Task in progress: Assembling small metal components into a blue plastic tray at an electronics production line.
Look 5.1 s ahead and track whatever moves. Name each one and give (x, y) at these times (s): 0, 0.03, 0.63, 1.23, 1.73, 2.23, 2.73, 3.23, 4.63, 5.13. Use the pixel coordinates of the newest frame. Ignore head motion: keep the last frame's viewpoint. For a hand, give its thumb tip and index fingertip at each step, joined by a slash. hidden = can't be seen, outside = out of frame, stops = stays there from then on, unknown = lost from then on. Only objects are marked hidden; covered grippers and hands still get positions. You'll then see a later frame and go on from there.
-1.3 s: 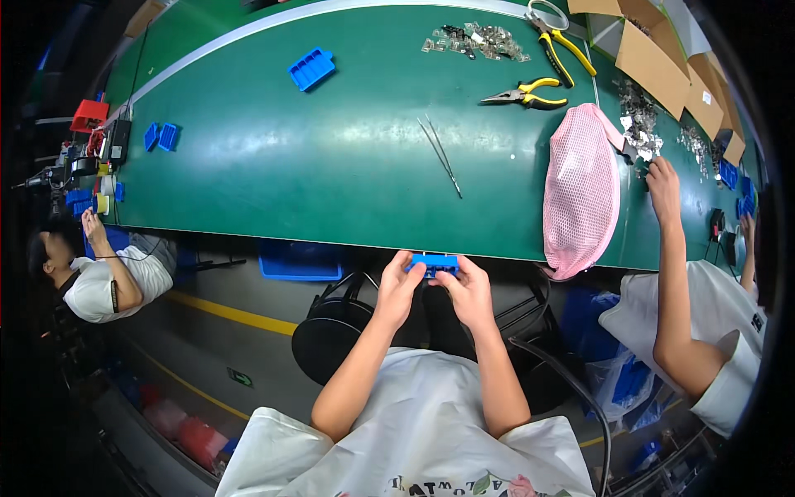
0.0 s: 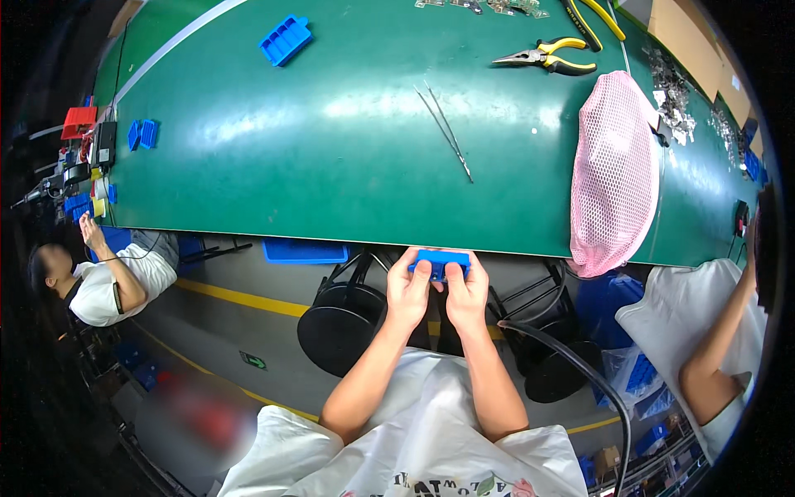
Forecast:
blue plastic tray: (440, 262) (440, 262) (450, 267) (410, 291) (421, 283) (407, 310) (434, 322) (434, 324) (421, 276) (426, 278)
left hand: (427, 261)/(436, 246) (427, 260)/(437, 246) (439, 253)/(448, 249) (433, 311)/(394, 258) (395, 277)/(399, 259) (382, 296)/(391, 275) (425, 304)/(425, 292) (425, 303)/(430, 292) (427, 273)/(417, 268) (437, 275)/(420, 266)
right hand: (448, 261)/(444, 253) (449, 259)/(444, 252) (462, 253)/(454, 253) (431, 270)/(424, 253) (440, 263)/(425, 241) (430, 286)/(415, 262) (458, 299)/(444, 291) (460, 304)/(447, 294) (451, 259)/(440, 249) (450, 273)/(444, 255)

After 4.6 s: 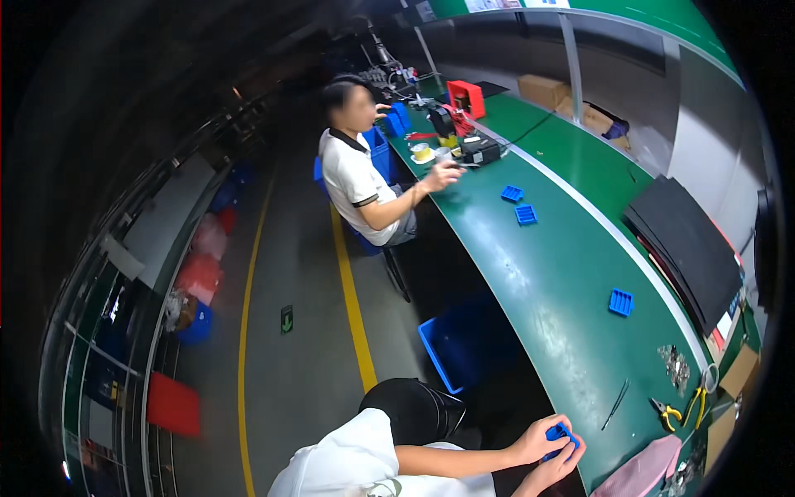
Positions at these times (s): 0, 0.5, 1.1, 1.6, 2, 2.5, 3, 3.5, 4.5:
blue plastic tray: (559, 439) (559, 441) (541, 455) stops
left hand: (569, 438)/(566, 433) (567, 443)/(565, 435) (535, 457)/(543, 451) (540, 458)/(550, 446) (551, 455)/(556, 447) (548, 455)/(552, 450) (551, 451)/(551, 451) (549, 450)/(546, 452) (554, 443)/(551, 451)
right hand: (576, 444)/(573, 438) (574, 446)/(573, 441) (537, 464)/(548, 459) (554, 460)/(556, 456) (553, 462)/(554, 458) (557, 464)/(549, 458) (547, 458)/(550, 455) (544, 458)/(546, 455) (558, 454)/(552, 453)

